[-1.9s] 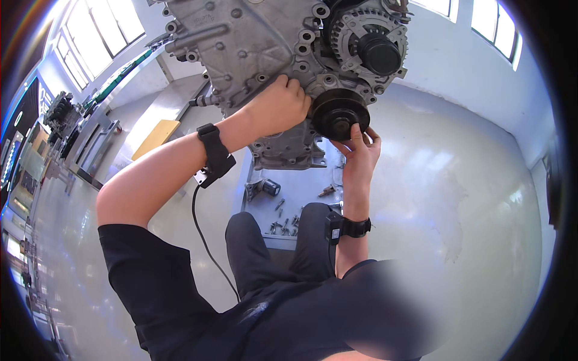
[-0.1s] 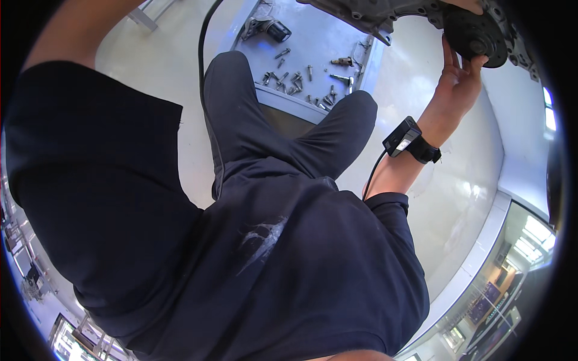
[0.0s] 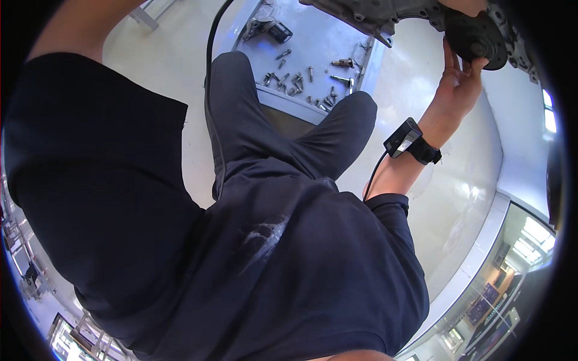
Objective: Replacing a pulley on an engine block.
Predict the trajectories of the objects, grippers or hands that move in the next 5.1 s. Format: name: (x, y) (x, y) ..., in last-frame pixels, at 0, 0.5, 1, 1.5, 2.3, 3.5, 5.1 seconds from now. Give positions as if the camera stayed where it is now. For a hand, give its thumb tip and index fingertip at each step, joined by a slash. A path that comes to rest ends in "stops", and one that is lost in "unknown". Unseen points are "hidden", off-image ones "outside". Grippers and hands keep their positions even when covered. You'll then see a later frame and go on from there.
left hand: (398, 7)/(394, 2) (460, 33)/(429, 6) (487, 71)/(460, 39) (409, 30)/(412, 34) outside (434, 11)/(440, 5) outside/(438, 4)
right hand: (485, 60)/(474, 43) (474, 55)/(473, 42) (489, 64)/(477, 49) (489, 67)/(479, 55) (479, 64)/(466, 57) (486, 69)/(466, 46) (473, 57)/(466, 49)

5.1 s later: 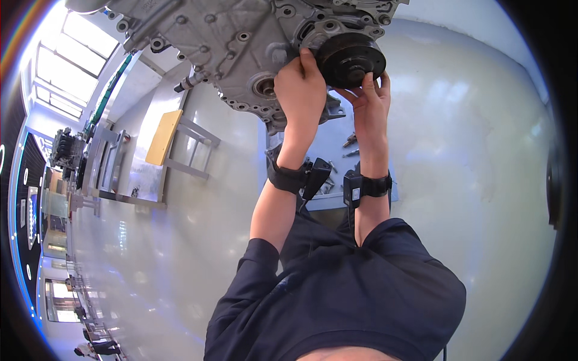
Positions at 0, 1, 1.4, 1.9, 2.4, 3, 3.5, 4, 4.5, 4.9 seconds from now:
dark steel bolt: hidden hidden hidden (306, 48) (319, 44) (320, 55) (323, 156) (328, 181) hidden hidden
left hand: (306, 51)/(310, 75) (309, 45)/(321, 62) (311, 43)/(323, 64) (311, 45)/(323, 62) (318, 41)/(330, 56) (320, 50)/(330, 65) (322, 160)/(322, 170) (329, 185)/(328, 188) stops
right hand: (367, 71)/(371, 62) (373, 63)/(377, 58) (371, 62)/(372, 58) (374, 63)/(373, 58) (379, 60)/(364, 56) (377, 60)/(370, 58) (367, 65)/(374, 59) (365, 56)/(355, 47) (366, 57)/(357, 46) (367, 55)/(366, 42)

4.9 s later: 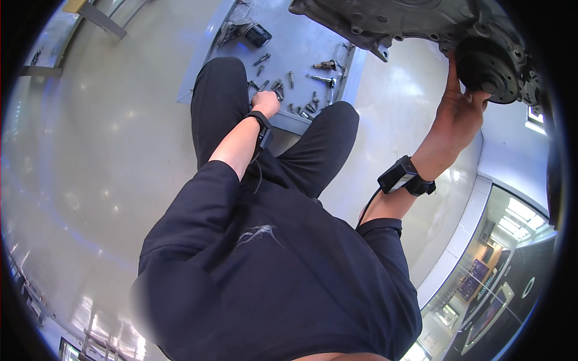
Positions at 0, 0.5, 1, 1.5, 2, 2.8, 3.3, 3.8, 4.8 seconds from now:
silver hex-head bolt: hidden hidden hidden hidden hidden (313, 95) (364, 41) hidden hidden
left hand: (274, 102)/(270, 101) (275, 103)/(273, 102) (276, 102)/(274, 101) (288, 106)/(287, 104) (322, 105)/(323, 102) (318, 83)/(315, 87) (368, 37)/(360, 33) unknown
right hand: (491, 90)/(488, 72) (489, 90)/(484, 70) (491, 89)/(482, 67) (489, 92)/(480, 72) (487, 96)/(478, 72) (473, 86)/(467, 74) (473, 81)/(465, 73) stops

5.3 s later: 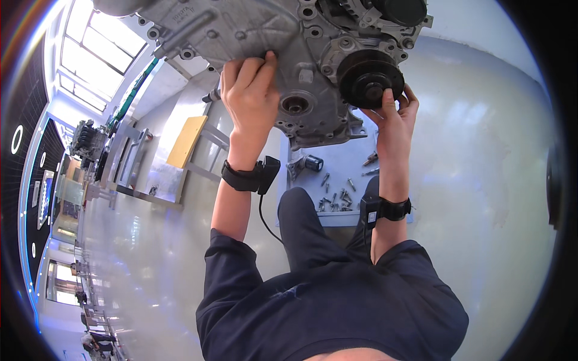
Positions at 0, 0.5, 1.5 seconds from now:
left hand: (270, 67)/(274, 59) (276, 65)/(265, 72) (274, 61)/(262, 73)

